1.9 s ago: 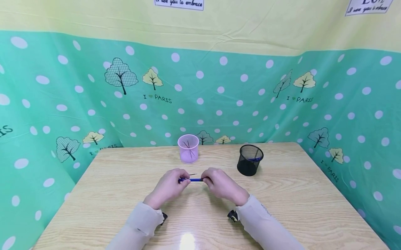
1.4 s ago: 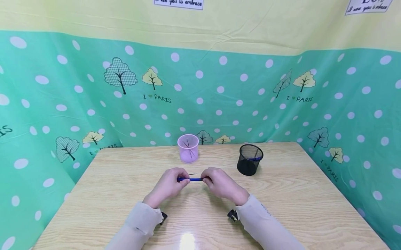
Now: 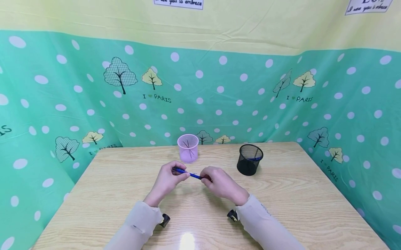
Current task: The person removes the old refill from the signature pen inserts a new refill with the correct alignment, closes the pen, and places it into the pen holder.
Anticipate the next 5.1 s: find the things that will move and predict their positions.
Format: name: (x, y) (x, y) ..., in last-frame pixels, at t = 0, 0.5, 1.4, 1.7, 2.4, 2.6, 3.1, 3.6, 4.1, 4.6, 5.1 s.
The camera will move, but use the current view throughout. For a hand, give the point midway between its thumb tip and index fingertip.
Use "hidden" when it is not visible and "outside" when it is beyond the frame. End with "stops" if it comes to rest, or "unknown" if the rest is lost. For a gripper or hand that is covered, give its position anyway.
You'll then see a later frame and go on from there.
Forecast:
right hand: (198, 181) (198, 180) (197, 180) (198, 179) (206, 172) (209, 171) (216, 168) (225, 163) (233, 161) (241, 158) (249, 155)

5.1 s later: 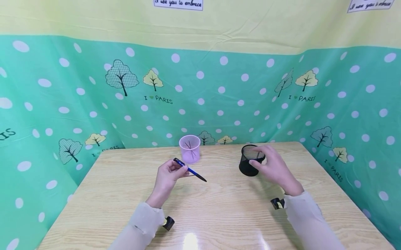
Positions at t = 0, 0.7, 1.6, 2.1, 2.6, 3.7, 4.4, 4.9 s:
right hand: (250, 156) (259, 155) (260, 157) (257, 159) (255, 160) stops

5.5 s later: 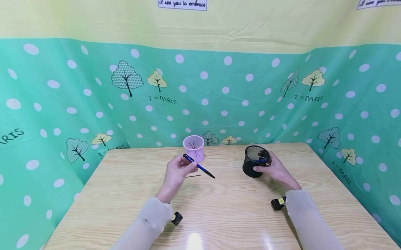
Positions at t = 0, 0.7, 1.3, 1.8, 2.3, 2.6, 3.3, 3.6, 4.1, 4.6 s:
blue and black pen: (199, 166) (206, 160) (215, 153) (224, 150) (233, 150) (238, 152) (246, 151) (249, 153) (253, 155) (257, 158)
left hand: (192, 164) (200, 158) (210, 152) (219, 149) (229, 149) (233, 150) (243, 150) (246, 150) (249, 153) (252, 156)

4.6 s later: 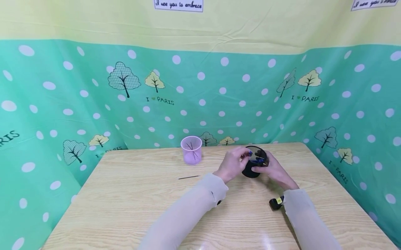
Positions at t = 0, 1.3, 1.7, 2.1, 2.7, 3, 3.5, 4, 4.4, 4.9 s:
left hand: (249, 156) (253, 162) (252, 162) (246, 160) (235, 160) (231, 161) (220, 165) (203, 166) (192, 166) (187, 169)

